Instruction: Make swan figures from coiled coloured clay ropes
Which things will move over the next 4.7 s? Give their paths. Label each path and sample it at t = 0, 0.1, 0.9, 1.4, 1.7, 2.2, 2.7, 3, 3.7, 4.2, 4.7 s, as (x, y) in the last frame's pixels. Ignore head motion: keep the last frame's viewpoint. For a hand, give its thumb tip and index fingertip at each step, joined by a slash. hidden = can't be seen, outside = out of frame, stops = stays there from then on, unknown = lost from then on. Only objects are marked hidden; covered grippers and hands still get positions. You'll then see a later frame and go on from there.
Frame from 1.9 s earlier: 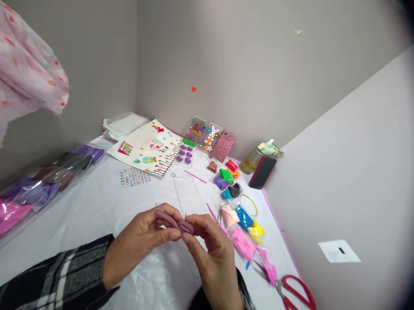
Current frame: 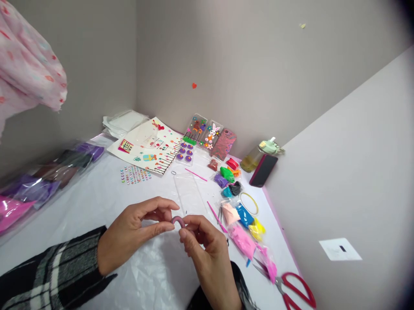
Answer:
mauve clay rope coil: (180, 222) (180, 222) (176, 225) (175, 230) (184, 222) (181, 224) (179, 228) (178, 230) (177, 234) (177, 226) (179, 238)
left hand: (176, 223)/(178, 213) (175, 224)/(180, 216) (175, 225)/(179, 218) (172, 229)/(172, 223) (175, 232)/(180, 211) (173, 220)/(174, 220) (175, 225)/(177, 220) (175, 225)/(177, 224) (176, 231)/(179, 231) (178, 230)/(182, 218) (179, 235)/(181, 217)
right hand: (179, 229)/(175, 227) (178, 229)/(174, 229) (178, 228)/(176, 220) (173, 234)/(173, 228) (183, 227)/(184, 220) (184, 226)/(186, 226) (176, 230)/(178, 227) (175, 233)/(175, 232) (171, 239)/(176, 239) (175, 234)/(177, 227) (177, 227)/(175, 224)

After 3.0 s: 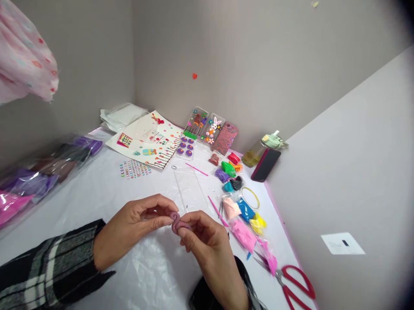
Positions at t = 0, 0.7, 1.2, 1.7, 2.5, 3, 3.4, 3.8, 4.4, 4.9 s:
mauve clay rope coil: (179, 224) (177, 228) (178, 220) (180, 232) (177, 222) (177, 217) (178, 221) (176, 221) (174, 219) (175, 213)
left hand: (175, 219)/(178, 218) (176, 225)/(180, 225) (178, 224)/(182, 212) (179, 229)/(181, 211) (178, 222)/(179, 211) (179, 218)/(180, 209) (177, 222)/(179, 217) (177, 212)/(178, 212) (177, 216)/(178, 208) (177, 214)/(177, 206)
right hand: (176, 227)/(175, 226) (172, 233)/(177, 233) (175, 228)/(178, 221) (178, 222)/(175, 218) (174, 226)/(175, 210) (176, 226)/(181, 206) (177, 226)/(180, 213) (176, 224)/(180, 211) (177, 219)/(178, 214) (176, 217)/(178, 213)

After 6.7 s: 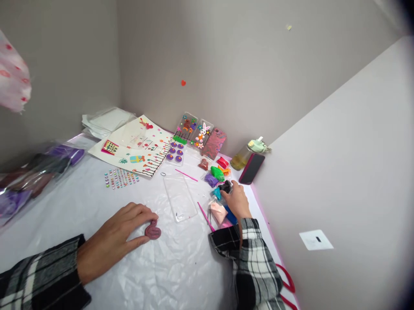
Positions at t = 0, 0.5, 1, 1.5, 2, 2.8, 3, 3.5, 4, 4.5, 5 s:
small bag of black clay: (226, 187) (176, 217) (174, 221) (171, 226) (176, 227) (177, 228) (176, 230) (173, 230) (192, 217) (190, 218) (187, 223)
left hand: (151, 234)/(157, 223) (158, 218)/(162, 212) (173, 209)/(168, 215) (167, 217)/(165, 215) (160, 218)/(169, 218) (160, 216)/(170, 219) (158, 216)/(168, 222) (157, 212)/(156, 218) (157, 204)/(162, 203) (156, 203)/(159, 202) (155, 207)/(149, 215)
right hand: (223, 190)/(231, 182) (179, 233)/(195, 195) (173, 239)/(189, 200) (168, 241)/(187, 202) (172, 230)/(170, 224) (175, 230)/(169, 225) (175, 232)/(168, 224) (170, 232)/(168, 226) (192, 215)/(192, 208) (190, 216)/(189, 210) (188, 222)/(188, 210)

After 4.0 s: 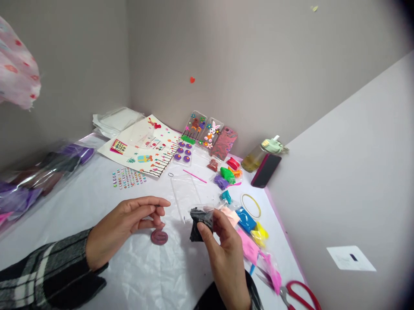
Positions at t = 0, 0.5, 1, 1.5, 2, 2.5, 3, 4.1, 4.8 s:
small bag of black clay: (201, 223) (199, 225) (196, 229) (191, 232) (191, 232) (184, 237) (179, 240) stops
left hand: (164, 207)/(170, 206) (162, 206)/(166, 204) (161, 211)/(155, 219) (164, 210)/(160, 208) (163, 212)/(160, 210) (163, 217)/(162, 223) (165, 228)/(172, 234) (162, 226)/(170, 234) (163, 226)/(168, 237)
right hand: (201, 221)/(201, 212) (199, 221)/(198, 215) (197, 228)/(197, 215) (190, 232)/(189, 220) (189, 232)/(187, 222) (182, 239)/(180, 228) (177, 243)/(175, 230) (179, 242)/(176, 231) (179, 242)/(172, 234)

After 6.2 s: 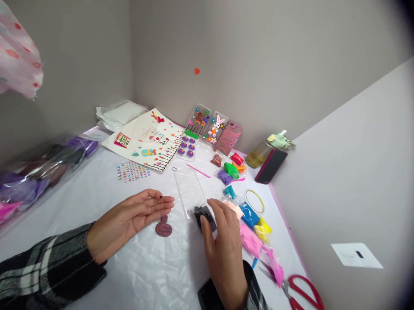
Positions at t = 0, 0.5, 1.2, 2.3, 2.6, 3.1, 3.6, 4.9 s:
left hand: (158, 209)/(161, 198) (163, 201)/(167, 199) (164, 200)/(150, 214) (167, 203)/(169, 207) (164, 201)/(172, 200) (161, 203)/(156, 219) (164, 200)/(168, 197) (152, 195)/(150, 192)
right hand: (206, 218)/(205, 203) (188, 230)/(180, 217) (181, 235)/(171, 231) (179, 236)/(167, 233) (179, 237)/(166, 234) (177, 238)/(165, 235) (177, 238)/(164, 233) (162, 235)/(160, 228)

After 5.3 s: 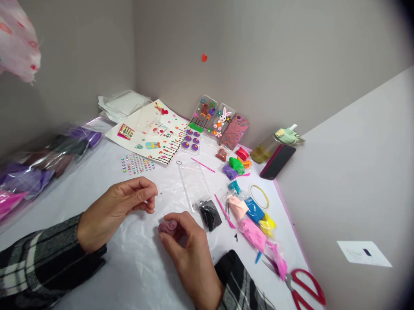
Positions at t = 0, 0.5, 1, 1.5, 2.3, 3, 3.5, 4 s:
right hand: (162, 237)/(159, 224) (154, 243)/(156, 232) (160, 236)/(161, 227) (160, 233)/(162, 222) (160, 235)/(161, 225) (159, 234)/(161, 220) (158, 235)/(158, 220) (159, 235)/(164, 219)

